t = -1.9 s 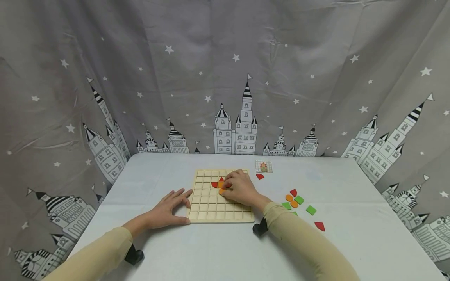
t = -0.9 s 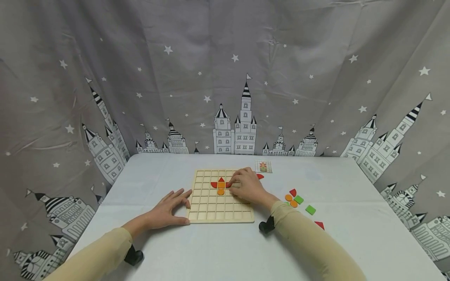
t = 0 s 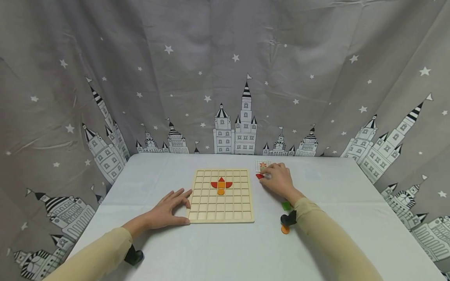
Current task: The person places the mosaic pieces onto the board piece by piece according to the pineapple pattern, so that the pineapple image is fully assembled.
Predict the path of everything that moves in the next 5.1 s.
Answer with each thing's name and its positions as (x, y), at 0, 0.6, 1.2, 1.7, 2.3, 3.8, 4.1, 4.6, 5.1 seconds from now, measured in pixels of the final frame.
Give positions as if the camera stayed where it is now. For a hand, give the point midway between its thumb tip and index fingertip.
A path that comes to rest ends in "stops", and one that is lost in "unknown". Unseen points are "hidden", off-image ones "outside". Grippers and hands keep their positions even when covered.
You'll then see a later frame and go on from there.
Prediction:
red quarter-circle mosaic piece: (259, 176) (260, 178) (262, 181) (263, 182) (263, 182) (229, 189) stops
right hand: (252, 176) (252, 178) (253, 181) (252, 183) (252, 184) (219, 190) stops

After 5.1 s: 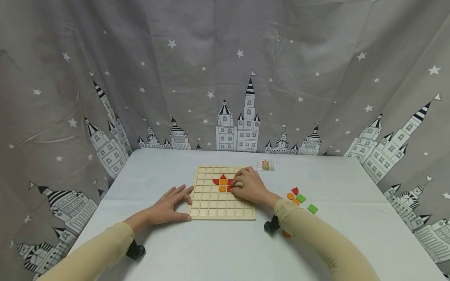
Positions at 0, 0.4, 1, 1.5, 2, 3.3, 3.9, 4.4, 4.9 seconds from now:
red quarter-circle mosaic piece: (295, 190) (295, 190) (295, 190) (295, 190) (295, 189) (292, 187) (289, 189) (289, 189) (285, 184)
right hand: (223, 188) (226, 185) (265, 175) (288, 186) (286, 190) (284, 185) (282, 188) (281, 188) (277, 184)

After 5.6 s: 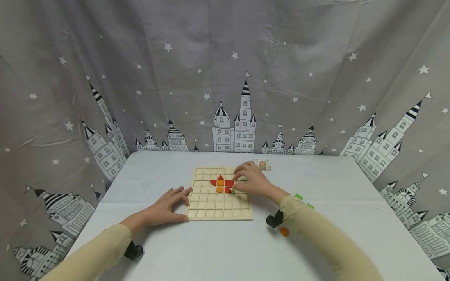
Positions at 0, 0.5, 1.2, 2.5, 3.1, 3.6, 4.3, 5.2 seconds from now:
red quarter-circle mosaic piece: (231, 183) (216, 187) (212, 189) stops
right hand: (226, 184) (210, 187) (206, 188) (216, 184) (258, 176) (282, 184) (290, 196) (292, 195)

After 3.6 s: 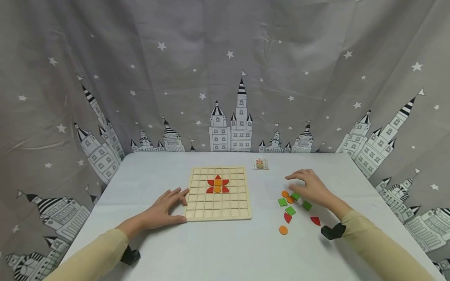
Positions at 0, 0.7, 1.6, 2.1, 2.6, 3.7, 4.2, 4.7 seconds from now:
green square mosaic piece: (295, 196) (295, 195) (296, 193) (296, 192) (289, 184) (221, 196) (218, 197) (217, 197)
right hand: (279, 183) (287, 195) (290, 193) (290, 194) (284, 185) (216, 195) stops

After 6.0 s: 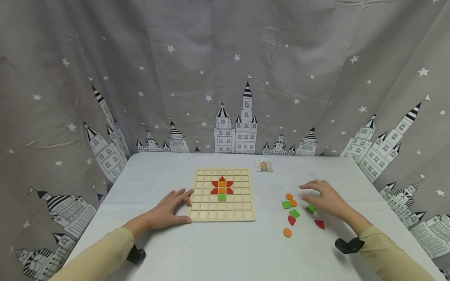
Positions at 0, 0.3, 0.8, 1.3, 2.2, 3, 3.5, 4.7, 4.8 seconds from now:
orange round mosaic piece: (293, 203) (293, 203) (293, 202) (293, 202) (292, 204) (261, 189) (233, 196) stops
right hand: (292, 192) (291, 199) (285, 202) (284, 202) (285, 203) (252, 189) (225, 196) (225, 193) (228, 190)

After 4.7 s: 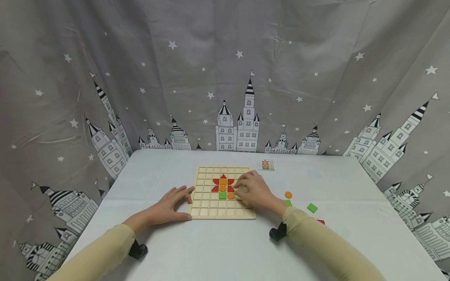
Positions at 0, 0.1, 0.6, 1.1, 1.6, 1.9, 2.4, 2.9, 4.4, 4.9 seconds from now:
orange round mosaic piece: (288, 194) (288, 194) (289, 194) (289, 195) (288, 194) (289, 195) (288, 195) (288, 195) (240, 187) (216, 196)
right hand: (226, 191) (229, 188) (261, 182) (281, 193) (282, 194) (282, 195) (281, 196) (280, 195) (232, 188) (207, 196)

